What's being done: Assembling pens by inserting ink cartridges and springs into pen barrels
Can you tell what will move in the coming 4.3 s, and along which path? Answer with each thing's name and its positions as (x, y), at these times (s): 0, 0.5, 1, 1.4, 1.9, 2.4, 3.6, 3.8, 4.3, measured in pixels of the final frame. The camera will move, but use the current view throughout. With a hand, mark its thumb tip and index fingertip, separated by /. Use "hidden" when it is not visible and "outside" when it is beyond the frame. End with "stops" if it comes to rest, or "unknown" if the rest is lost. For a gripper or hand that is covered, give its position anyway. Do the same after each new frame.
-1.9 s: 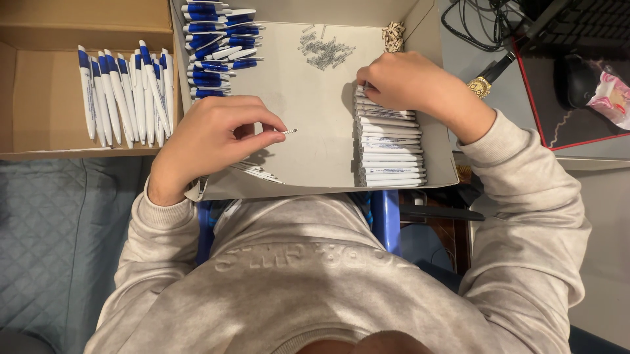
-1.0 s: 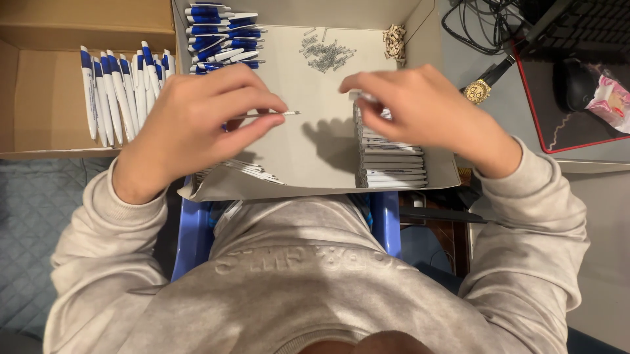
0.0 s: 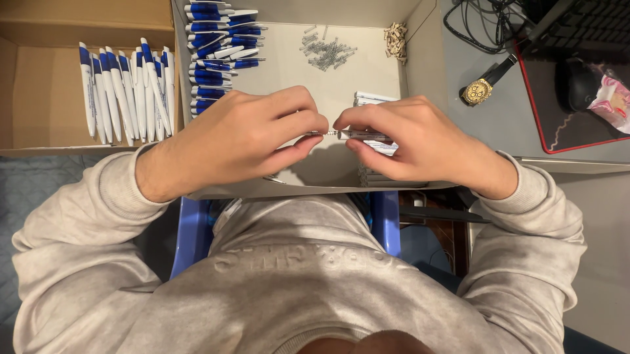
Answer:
white pen barrel: (366, 137) (361, 140) (349, 145) (344, 137) (331, 136) (329, 138) (315, 144) stops
left hand: (314, 136)/(319, 129) (322, 142)/(328, 131) (316, 140)/(313, 127) (313, 137)/(301, 124) (314, 132)/(306, 122) (311, 130)/(306, 121) (316, 140)/(309, 131) stops
right hand: (354, 139)/(342, 126) (341, 146)/(343, 131) (355, 80)/(361, 85) (387, 47)/(393, 46) (396, 52)/(407, 57) (395, 56)/(403, 49) (411, 51)/(405, 60) (415, 51)/(407, 60) (411, 51)/(401, 61)

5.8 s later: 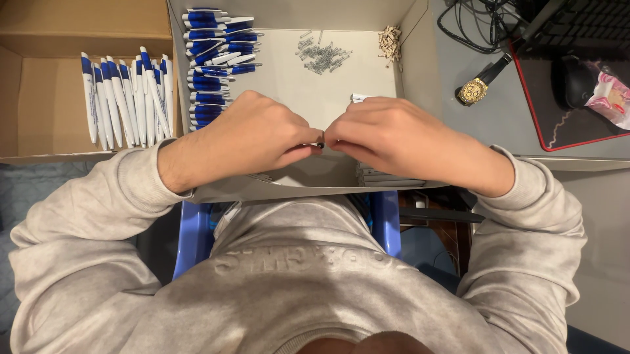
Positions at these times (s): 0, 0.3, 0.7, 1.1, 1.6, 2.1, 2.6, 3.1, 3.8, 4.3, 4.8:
white pen barrel: (319, 145) (314, 146) (310, 145) (308, 146) (306, 144) hidden hidden hidden hidden hidden hidden
blue pen top with white clip: (243, 69) (243, 69) (243, 69) (243, 69) (243, 69) hidden hidden hidden (247, 74) (247, 82) (249, 68)
left hand: (312, 147)/(304, 143) (313, 147)/(292, 147) (305, 146)/(300, 148) (304, 147)/(294, 149) (304, 145)/(294, 146) (282, 101)/(274, 102) (234, 63)/(232, 65) (230, 73)/(226, 69) (228, 72)/(225, 69) (225, 69)/(234, 75) (240, 65)/(239, 65)
right hand: (335, 141)/(336, 145) (324, 152)/(322, 148) (320, 145)/(329, 150) (317, 147)/(326, 150) (316, 146)/(321, 148) (322, 150)/(306, 142) (321, 154)/(311, 148) (319, 151)/(303, 142) (319, 152)/(297, 139) (318, 155)/(297, 146) (323, 144)/(302, 141)

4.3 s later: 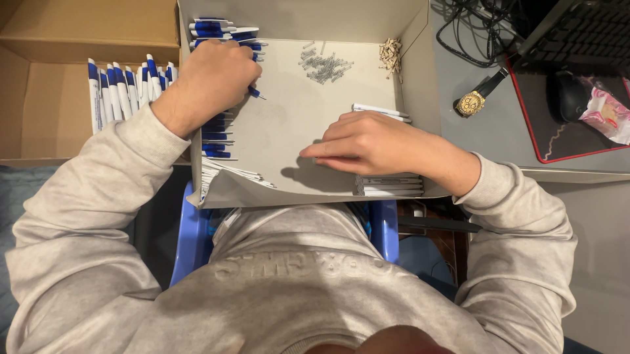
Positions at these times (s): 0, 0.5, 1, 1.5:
white pen barrel: hidden hidden (345, 136) (360, 133)
blue pen top with white clip: (252, 90) (255, 78) (276, 98) (308, 128)
left hand: (229, 78)/(239, 84) (245, 74)/(244, 74) (281, 104)/(275, 91) (310, 133)/(310, 119)
right hand: (320, 162)/(300, 154) (326, 152)/(305, 149) (340, 133)/(318, 118) (336, 137)/(329, 122)

